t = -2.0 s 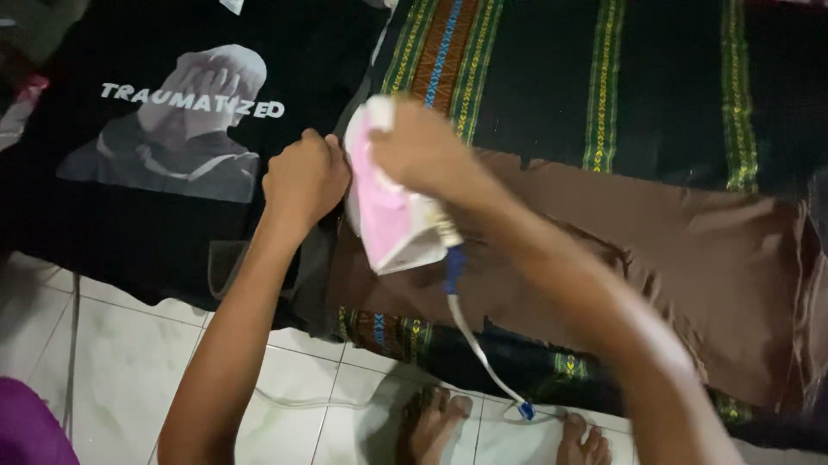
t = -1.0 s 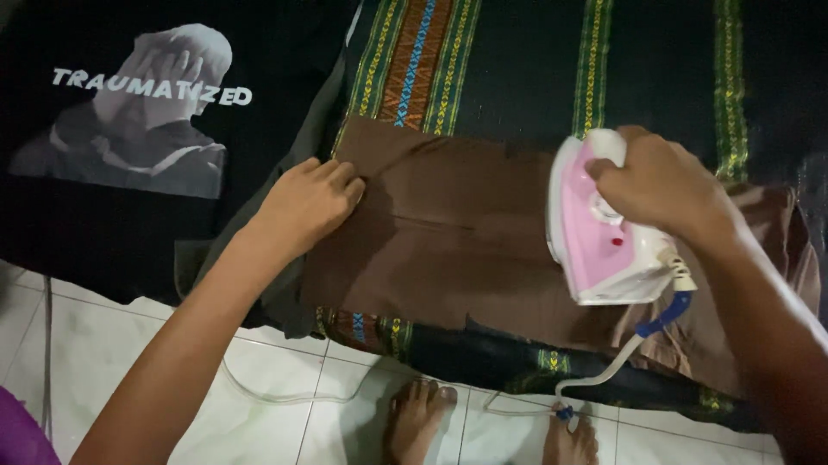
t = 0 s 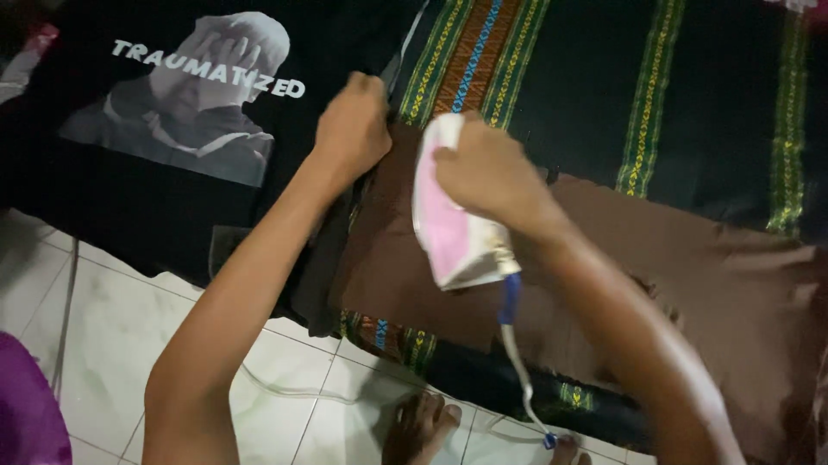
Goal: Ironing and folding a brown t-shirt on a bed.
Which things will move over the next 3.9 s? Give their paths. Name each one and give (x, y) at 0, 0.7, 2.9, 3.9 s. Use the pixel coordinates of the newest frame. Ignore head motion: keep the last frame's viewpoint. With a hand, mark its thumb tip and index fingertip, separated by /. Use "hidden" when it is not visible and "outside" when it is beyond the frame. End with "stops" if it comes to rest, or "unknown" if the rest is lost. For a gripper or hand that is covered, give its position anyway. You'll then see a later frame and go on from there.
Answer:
pink and white iron: (457, 209) (641, 289) outside (785, 408)
brown t-shirt: (582, 284) (582, 284) (740, 352) (743, 343)
left hand: (378, 119)/(374, 100) (413, 186)/(368, 176) outside (654, 298)/(666, 247)
right hand: (439, 153)/(468, 134) (640, 223)/(671, 187) outside (796, 372)/outside

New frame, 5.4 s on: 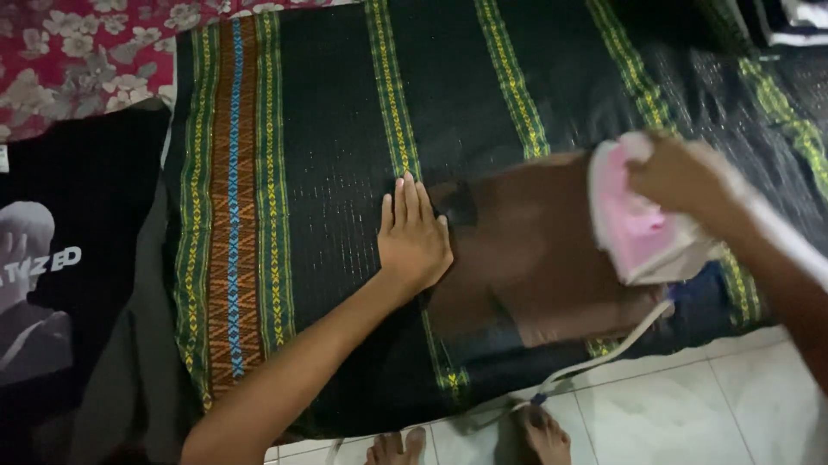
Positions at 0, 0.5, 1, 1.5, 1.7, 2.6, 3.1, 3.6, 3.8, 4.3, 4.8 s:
pink and white iron: (640, 213) (619, 302) (718, 276) (721, 261) (764, 248) (776, 251) (640, 308) (696, 301) (677, 263) (649, 240) (640, 218)
brown t-shirt: (543, 252) (543, 252) (543, 252) (543, 255) (581, 253) (593, 228) (607, 241) stops
left hand: (441, 218)/(417, 180) (532, 275)/(504, 215) (514, 275)/(480, 223) (450, 256)/(421, 261) (505, 223)/(483, 218) (644, 218)/(623, 194) (576, 297)/(559, 215) (586, 318)/(562, 214) (583, 294)/(550, 190) (564, 283)/(530, 174) (563, 284)/(530, 174)
right hand: (638, 166)/(658, 129) (607, 277)/(627, 210) (709, 239)/(744, 188) (710, 222)/(746, 168) (765, 206)/(803, 155) (773, 215)/(803, 170) (630, 289)/(644, 223) (683, 270)/(711, 209) (669, 237)/(695, 169) (633, 202)/(642, 142) (625, 182)/(640, 120)

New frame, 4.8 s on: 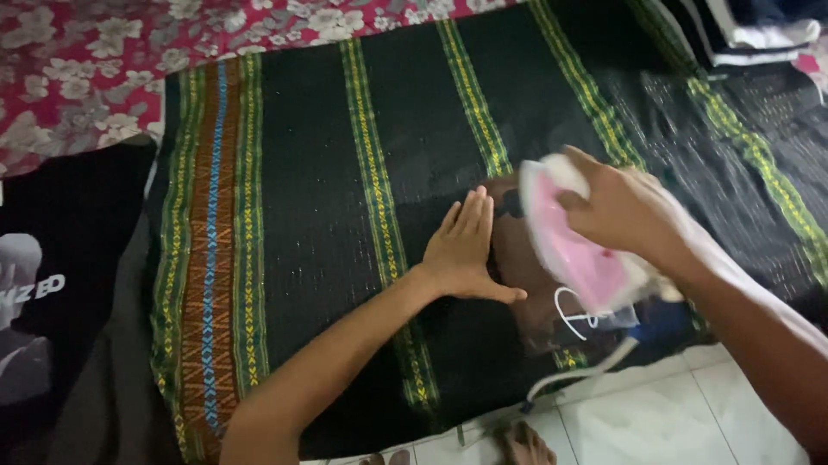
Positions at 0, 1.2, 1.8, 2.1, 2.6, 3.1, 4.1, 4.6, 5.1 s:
pink and white iron: (578, 235) (702, 256) (712, 278) (702, 282) (565, 259) (563, 290) (579, 241) (689, 242) (778, 243)
brown t-shirt: (550, 265) (551, 253) (471, 168) (471, 248) (459, 266) (459, 266) (459, 266) (457, 265) (451, 268)
left hand: (517, 301)/(482, 198) (536, 269)/(490, 267) (485, 194)/(492, 156) (472, 310)/(487, 274) (473, 323)/(479, 271) (438, 322)/(423, 277) (397, 286)/(365, 280) (379, 289)/(364, 286) (370, 287)/(368, 292)
right hand: (559, 203)/(572, 147) (680, 217)/(709, 164) (694, 244)/(714, 191) (685, 249)/(711, 193) (547, 222)/(554, 169) (542, 255)/(547, 204) (588, 213)/(604, 183) unknown

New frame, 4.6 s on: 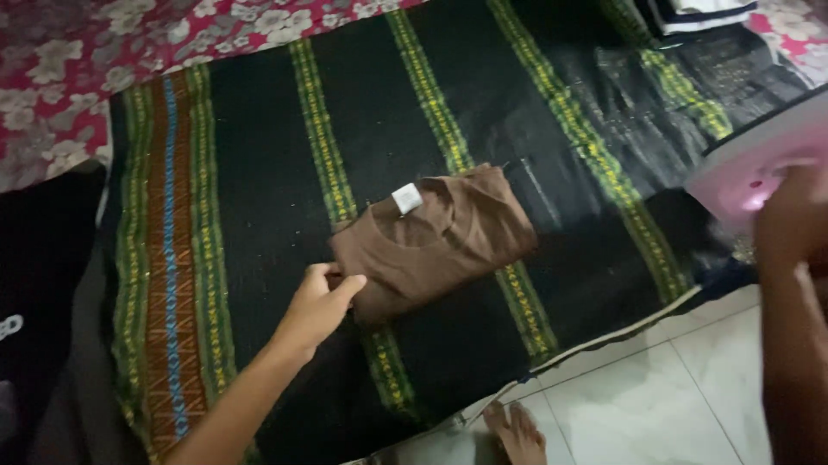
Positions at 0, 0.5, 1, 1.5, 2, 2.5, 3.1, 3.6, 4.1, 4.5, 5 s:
pink and white iron: (655, 193) (744, 186) (817, 180) (811, 178) (802, 185) stops
brown t-shirt: (433, 243) (427, 247) (437, 242) (436, 240) (427, 238) (415, 242) (415, 239) (436, 211) (583, 35) outside (638, 7)
left hand: (361, 276)/(346, 275) (351, 275)/(352, 281) (371, 274)/(362, 281) (375, 265)/(364, 270) (371, 263)/(357, 258) (368, 264)/(356, 256) (365, 263)/(351, 254) (368, 199)/(343, 178) (504, 2)/(495, 2) outside outside

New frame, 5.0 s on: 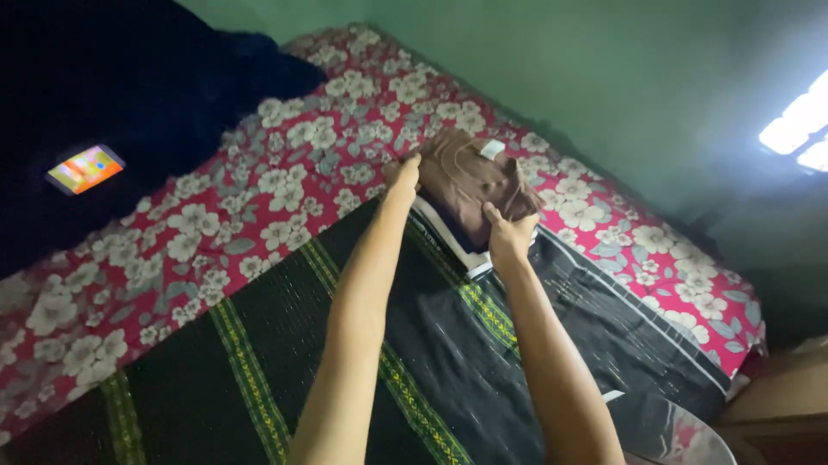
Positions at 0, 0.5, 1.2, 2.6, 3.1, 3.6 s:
left hand: (418, 153)/(405, 155) (414, 157)/(392, 154) (417, 243)/(397, 220) outside outside outside
right hand: (487, 206)/(521, 198) (493, 221)/(546, 223) (451, 303)/(473, 267) outside outside outside

